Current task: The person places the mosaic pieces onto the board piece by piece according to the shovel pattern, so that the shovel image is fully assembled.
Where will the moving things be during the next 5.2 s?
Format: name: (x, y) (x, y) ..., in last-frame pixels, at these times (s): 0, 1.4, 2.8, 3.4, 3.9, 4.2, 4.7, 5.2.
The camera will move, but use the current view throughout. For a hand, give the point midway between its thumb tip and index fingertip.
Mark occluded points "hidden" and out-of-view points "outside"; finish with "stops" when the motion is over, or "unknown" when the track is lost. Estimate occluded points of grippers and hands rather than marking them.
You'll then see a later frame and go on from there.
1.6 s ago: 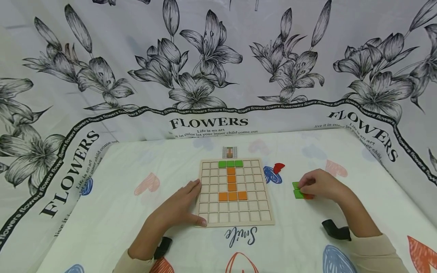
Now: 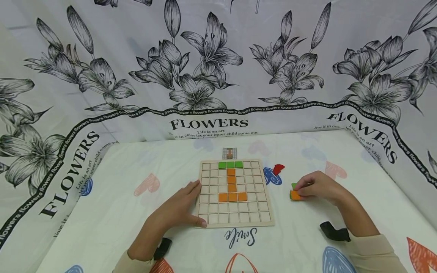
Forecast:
orange square tile: (296, 196) (259, 200) (238, 203) (235, 206) stops
right hand: (292, 194) (255, 198) (234, 201) (232, 204) (233, 205) (246, 204) (280, 187) (297, 186)

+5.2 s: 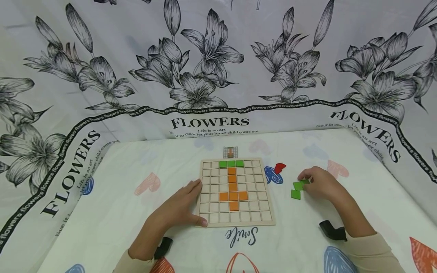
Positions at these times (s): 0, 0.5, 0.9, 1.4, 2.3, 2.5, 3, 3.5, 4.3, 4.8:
green square tile: (305, 182) (304, 183) (303, 184) (298, 183) (276, 187) (270, 187) (255, 191) (244, 195) (232, 201) (228, 204)
right hand: (299, 185) (300, 186) (301, 182) (296, 182) (273, 185) (267, 185) (252, 188) (241, 192) (228, 198) (223, 199)

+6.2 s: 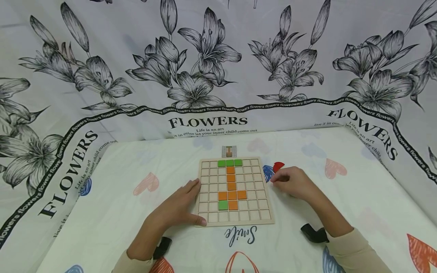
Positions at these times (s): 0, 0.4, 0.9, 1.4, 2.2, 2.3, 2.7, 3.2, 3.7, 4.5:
green square tile: hidden (291, 184) (291, 185) (290, 185) (283, 187) (281, 188) (276, 191) (268, 195) (262, 199) (249, 202)
right hand: (268, 185) (287, 186) (288, 186) (287, 184) (279, 186) (278, 186) (272, 189) (264, 193) (258, 197) (244, 200)

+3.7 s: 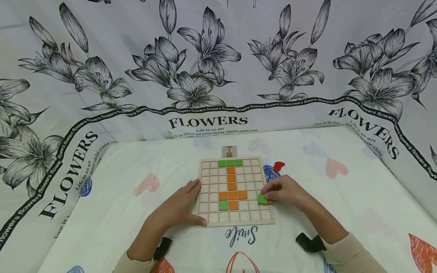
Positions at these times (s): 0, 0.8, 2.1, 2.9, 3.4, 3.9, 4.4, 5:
green square tile: (263, 199) (249, 202) (243, 205) stops
green square tile: (295, 195) (295, 195) (295, 195) (295, 195) (294, 193) (289, 192) (278, 195) (259, 199)
right hand: (259, 197) (245, 200) (238, 203) (282, 192) (290, 195) (285, 189) (272, 190) (252, 195)

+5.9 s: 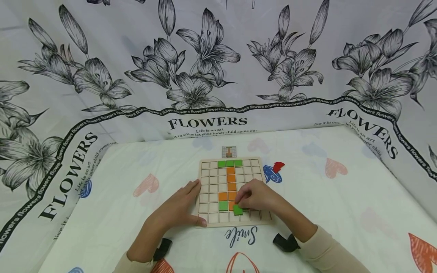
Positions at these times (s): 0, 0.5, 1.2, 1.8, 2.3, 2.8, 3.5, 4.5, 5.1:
red quarter-circle tile: (276, 168) (276, 168) (276, 168) (276, 169) (277, 170) (279, 173) (282, 174) (271, 182) (242, 196)
right hand: (232, 206) (227, 207) (226, 209) (254, 179) (272, 172) (274, 176) (278, 176) (265, 182) (236, 196)

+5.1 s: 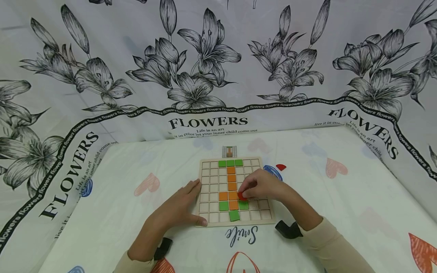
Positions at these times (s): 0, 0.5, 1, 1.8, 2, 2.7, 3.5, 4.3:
red quarter-circle tile: (242, 196) (229, 207) (228, 210) (225, 215) stops
right hand: (237, 196) (224, 207) (222, 209) (219, 214) (219, 215) (219, 222) (229, 203) (276, 173)

